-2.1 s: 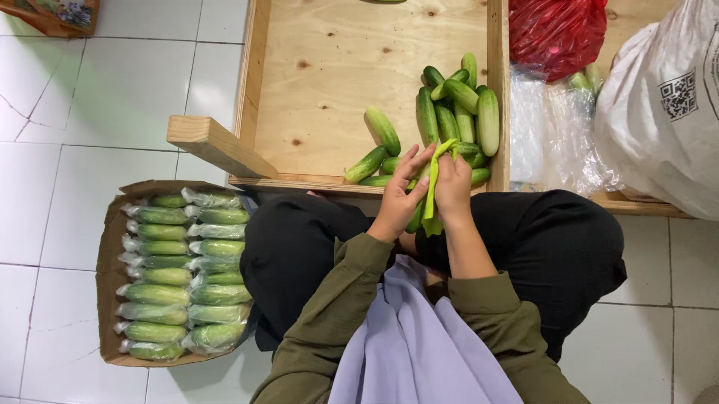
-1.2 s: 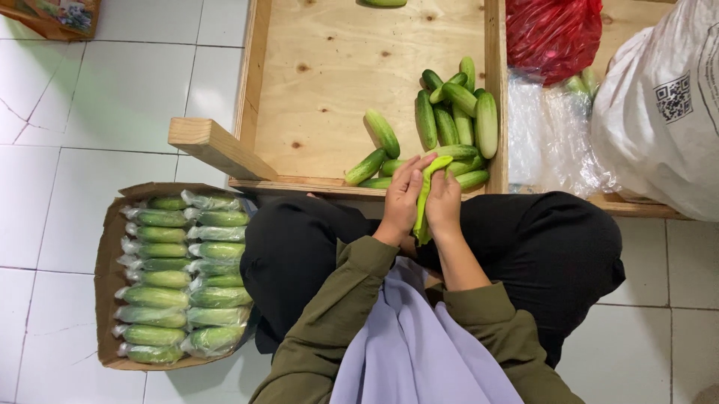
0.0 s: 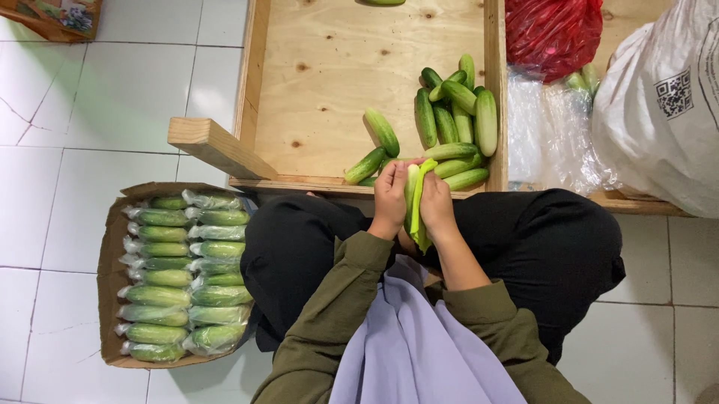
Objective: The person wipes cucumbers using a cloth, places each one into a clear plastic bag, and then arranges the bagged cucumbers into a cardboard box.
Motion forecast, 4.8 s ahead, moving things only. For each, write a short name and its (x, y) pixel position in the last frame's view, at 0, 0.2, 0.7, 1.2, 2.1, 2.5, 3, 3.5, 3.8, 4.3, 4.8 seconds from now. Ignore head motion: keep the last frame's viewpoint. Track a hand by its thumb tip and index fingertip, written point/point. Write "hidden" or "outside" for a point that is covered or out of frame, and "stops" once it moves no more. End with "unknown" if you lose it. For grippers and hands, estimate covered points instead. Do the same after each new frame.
lime green cloth: (419, 202) (419, 203) (412, 205) (411, 215) (421, 202) (418, 183) stops
pale green cucumber: (411, 191) (412, 201) (406, 197) (405, 203) (372, 185) (416, 200) (507, 214) (526, 207) (514, 206) (524, 201) (534, 207)
clear plastic bag: hidden hidden hidden hidden hidden hidden hidden hidden hidden (548, 133) (583, 135)
left hand: (404, 158)/(420, 163) (414, 160)/(417, 172) (396, 164)/(413, 172) (397, 166)/(413, 175) (337, 154)/(351, 158) (396, 164)/(413, 174) (503, 152)/(507, 155) (531, 158)/(539, 146) (529, 148)/(548, 134) (541, 141)/(554, 141) (538, 127)/(568, 112)
right hand: (429, 170)/(410, 181) (425, 170)/(407, 183) (403, 170)/(393, 178) (405, 179)/(401, 185) (414, 189)/(429, 172) (415, 198)/(414, 192) (514, 215)/(500, 209) (536, 210)/(512, 198) (522, 211)/(502, 197) (534, 204)/(512, 194) (540, 215)/(523, 198)

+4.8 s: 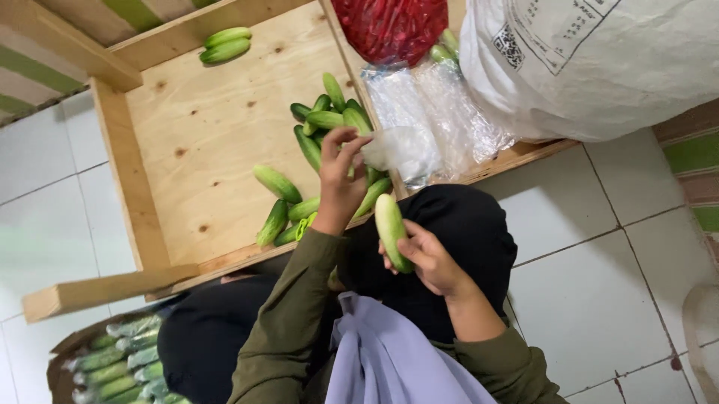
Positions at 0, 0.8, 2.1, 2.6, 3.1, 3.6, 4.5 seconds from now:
pale green cucumber: (393, 232) (317, 239) (284, 309) (285, 309) (236, 299) (222, 301) (213, 278)
clear plastic bag: (399, 149) (251, 289) (257, 269) (257, 282) (238, 330) (227, 315) (180, 242)
left hand: (357, 156)/(368, 137) (223, 308)/(171, 251) (244, 274)/(238, 275) (237, 289)/(233, 287) (267, 326)/(252, 281) (239, 313)/(230, 280) (227, 269)/(216, 255)
right hand: (398, 241)/(384, 224) (284, 266)/(303, 240) (295, 336)/(294, 303) (295, 333)/(293, 296) (214, 325)/(218, 281) (217, 297)/(220, 302) (266, 288)/(263, 280)

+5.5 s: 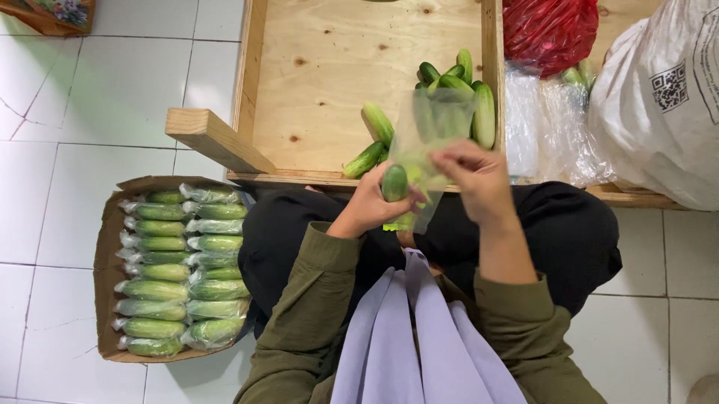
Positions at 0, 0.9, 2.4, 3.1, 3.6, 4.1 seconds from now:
pale green cucumber: (394, 184) (403, 187) (386, 176) (378, 172) (388, 184) (379, 211)
clear plastic bag: (425, 151) (442, 154) (375, 135) (361, 135) (371, 151) (369, 188)
left hand: (422, 203)/(413, 188) (424, 206)/(419, 196) (379, 165)/(395, 142) (375, 154)/(388, 146) (382, 164)/(384, 139) (362, 151)/(379, 164)
right hand: (429, 158)/(433, 160) (513, 102)/(498, 97) (417, 172)/(419, 161) (378, 195)/(388, 171) (400, 200)/(405, 173) (391, 216)/(389, 198)

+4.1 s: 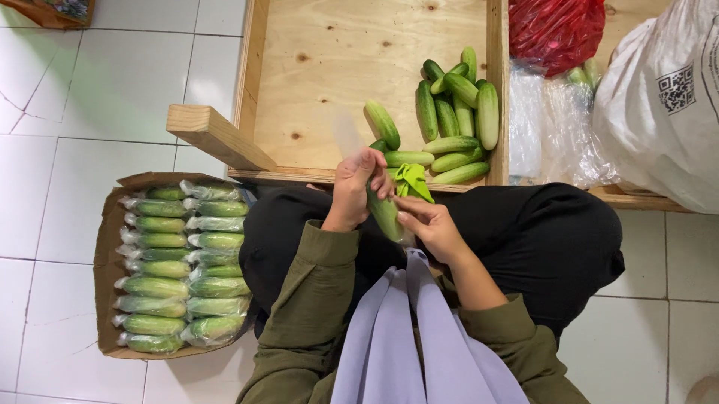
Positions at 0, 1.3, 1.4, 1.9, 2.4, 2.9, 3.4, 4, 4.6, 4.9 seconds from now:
pale green cucumber: (384, 211) (402, 211) (407, 213) (523, 211) (408, 175) (417, 192) (418, 217) (423, 211) (420, 213) (418, 222)
clear plastic bag: (374, 189) (433, 193) (438, 194) (523, 209) (403, 171) (412, 180) (418, 209) (424, 204) (421, 207) (418, 219)
left hand: (368, 151)/(385, 164) (431, 200)/(432, 193) (435, 199)/(436, 194) (507, 170)/(502, 175) (393, 161)/(391, 167) (407, 174)/(406, 171) (426, 206)/(419, 193) (425, 207)/(424, 200) (415, 187)/(417, 182) (412, 185)/(412, 179)
right hand: (396, 217)/(394, 198) (486, 180)/(484, 179) (489, 183)/(488, 181) (450, 166)/(449, 163) (388, 180)/(390, 179) (409, 184)/(410, 184) (426, 189)/(430, 193) (425, 191)/(421, 181) (417, 184)/(420, 190) (413, 187)/(418, 192)

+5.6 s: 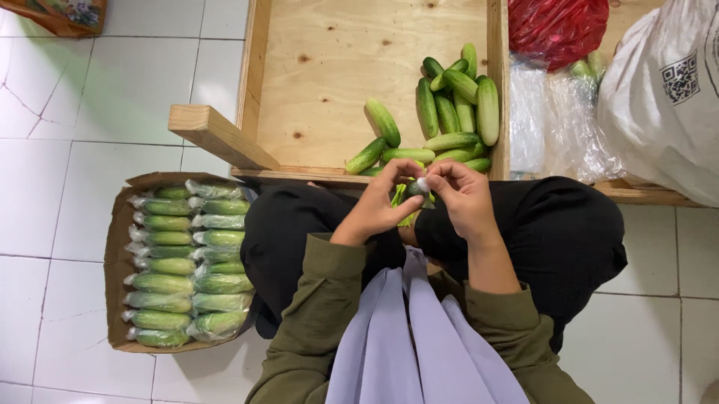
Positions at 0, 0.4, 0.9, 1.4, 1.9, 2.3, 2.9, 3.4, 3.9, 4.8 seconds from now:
lime green cloth: (407, 202) (407, 202) (407, 202) (407, 202) (407, 202) (407, 202) (407, 202) (407, 202) (407, 202) (420, 184)
pale green cucumber: (415, 193) (405, 216) (366, 217) (284, 235) (198, 252) (205, 311) (199, 296) (209, 269) (227, 271) (227, 271)
clear plastic bag: (417, 191) (407, 210) (367, 212) (284, 233) (196, 251) (205, 310) (200, 296) (209, 268) (225, 271) (225, 271)
left hand: (423, 199)/(420, 169) (428, 194)/(422, 173) (344, 171)/(332, 155) (230, 220)/(212, 223) (165, 292)/(166, 286) (169, 325)/(167, 326) (176, 312)/(166, 314) (198, 280)/(186, 278) (214, 263)/(199, 256) (405, 192)/(396, 188)
right hand: (425, 174)/(427, 179) (432, 169)/(434, 169) (387, 199)/(356, 202) (288, 275)/(285, 221) (207, 265)/(200, 246) (203, 320)/(207, 301) (217, 305)/(208, 287) (235, 284)/(224, 263) (254, 257)/(240, 240) (419, 203)/(428, 178)

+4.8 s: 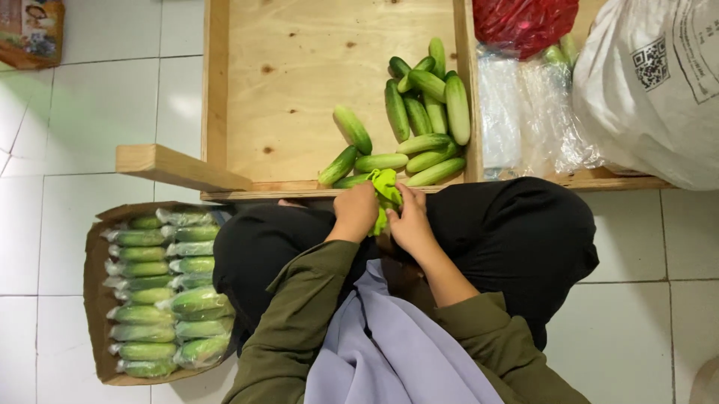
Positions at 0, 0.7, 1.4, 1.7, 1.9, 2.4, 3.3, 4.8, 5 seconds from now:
lime green cloth: (385, 193) (380, 192) (385, 193) (378, 189) (376, 188) (382, 193) (396, 188) (359, 187) (355, 197)
dark green cucumber: (400, 68) (400, 68) (400, 68) (400, 68) (400, 68) (403, 88) (397, 124) (356, 196) (355, 201)
small curved green cucumber: (418, 72) (418, 72) (419, 82) (397, 141) (384, 147) stops
left hand: (375, 200)/(367, 196) (393, 123)/(391, 122) (405, 99)/(417, 83) (383, 139)/(396, 136) (389, 107)/(398, 107) (391, 93)/(401, 82) (388, 119)/(399, 106) (343, 178)/(356, 168) (342, 177)/(351, 177)
right hand: (389, 211)/(397, 184) (384, 207)/(392, 186) (383, 206)/(389, 184) (380, 204)/(388, 184) (379, 206)/(387, 184) (380, 206)/(386, 185) (403, 194)/(413, 178) (360, 204)/(367, 191) (338, 228)/(365, 197)

